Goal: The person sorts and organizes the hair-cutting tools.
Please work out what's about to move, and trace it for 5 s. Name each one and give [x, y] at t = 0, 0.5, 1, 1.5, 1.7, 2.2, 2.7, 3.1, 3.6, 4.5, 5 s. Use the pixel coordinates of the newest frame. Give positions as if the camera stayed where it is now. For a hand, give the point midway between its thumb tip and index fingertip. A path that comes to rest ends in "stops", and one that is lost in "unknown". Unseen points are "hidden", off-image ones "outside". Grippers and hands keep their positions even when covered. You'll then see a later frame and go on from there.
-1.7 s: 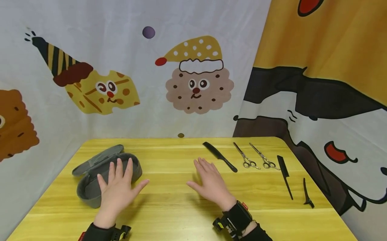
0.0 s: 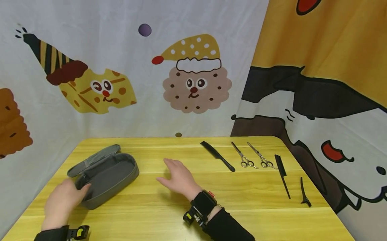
gray zippered case: [108, 177] [108, 177] [108, 177] [111, 175] [116, 173] [135, 171] [156, 173] [170, 175] [182, 178] [185, 180] [186, 181]
left hand: [83, 192] [78, 195] [73, 194] [75, 192] [80, 188] [104, 178] [128, 175] [144, 173] [156, 176] [163, 177] [163, 180]
right hand: [161, 169] [157, 168] [151, 169] [151, 166] [154, 163] [164, 161] [184, 169] [198, 174] [210, 176] [212, 179] [212, 179]

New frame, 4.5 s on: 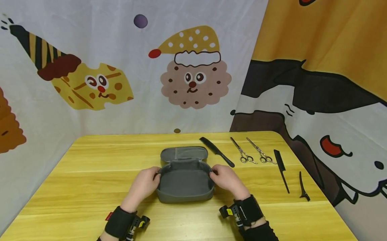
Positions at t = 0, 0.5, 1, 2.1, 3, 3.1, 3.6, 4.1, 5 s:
right hand: [212, 175] [212, 176] [214, 165] [237, 152] [241, 149] [241, 149] [243, 155] [244, 154] [243, 157]

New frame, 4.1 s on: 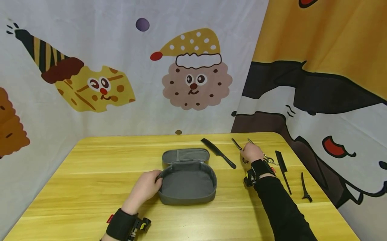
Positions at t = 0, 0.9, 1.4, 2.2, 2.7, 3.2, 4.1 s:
silver hair scissors: [241, 150] [242, 152] [240, 151] [232, 142] [222, 138] [211, 142] [199, 146]
left hand: [164, 178] [164, 179] [164, 179] [164, 173] [171, 164] [180, 162] [188, 159]
right hand: [246, 155] [245, 158] [245, 155] [233, 144] [222, 142] [211, 144] [199, 150]

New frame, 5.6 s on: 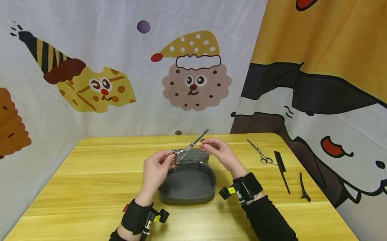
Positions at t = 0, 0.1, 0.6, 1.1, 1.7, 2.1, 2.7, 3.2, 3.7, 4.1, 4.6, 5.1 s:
silver hair scissors: [189, 147] [187, 147] [177, 150] [171, 150] [168, 153] [166, 153] [164, 152] [158, 151] [154, 150] [154, 150] [153, 149] [157, 148]
left hand: [176, 156] [174, 156] [163, 157] [157, 157] [155, 157] [153, 157] [151, 156] [144, 152] [141, 151] [141, 149] [141, 147] [146, 146]
right hand: [203, 145] [205, 145] [209, 147] [211, 149] [209, 153] [207, 155] [208, 149] [208, 147] stops

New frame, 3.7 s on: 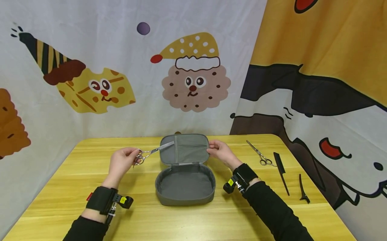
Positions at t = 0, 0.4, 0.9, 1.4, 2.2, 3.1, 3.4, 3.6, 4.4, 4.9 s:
silver hair scissors: [154, 151] [153, 151] [152, 149] [157, 149] [167, 146] [168, 144] [170, 143] [170, 143] [177, 143] [180, 144]
left hand: [140, 152] [140, 150] [141, 147] [146, 147] [154, 144] [157, 145] [158, 144] [160, 145] [167, 141] [170, 141]

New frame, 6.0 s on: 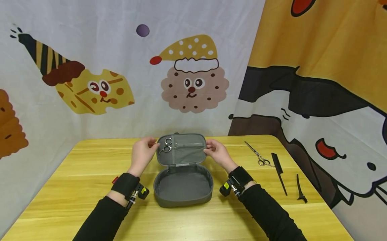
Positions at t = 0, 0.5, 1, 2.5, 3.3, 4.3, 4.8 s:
left hand: [158, 143] [159, 149] [159, 153] [161, 159] [158, 156] [163, 159] [170, 164]
right hand: [205, 147] [205, 148] [205, 150] [206, 156] [227, 149] [250, 146] [254, 148]

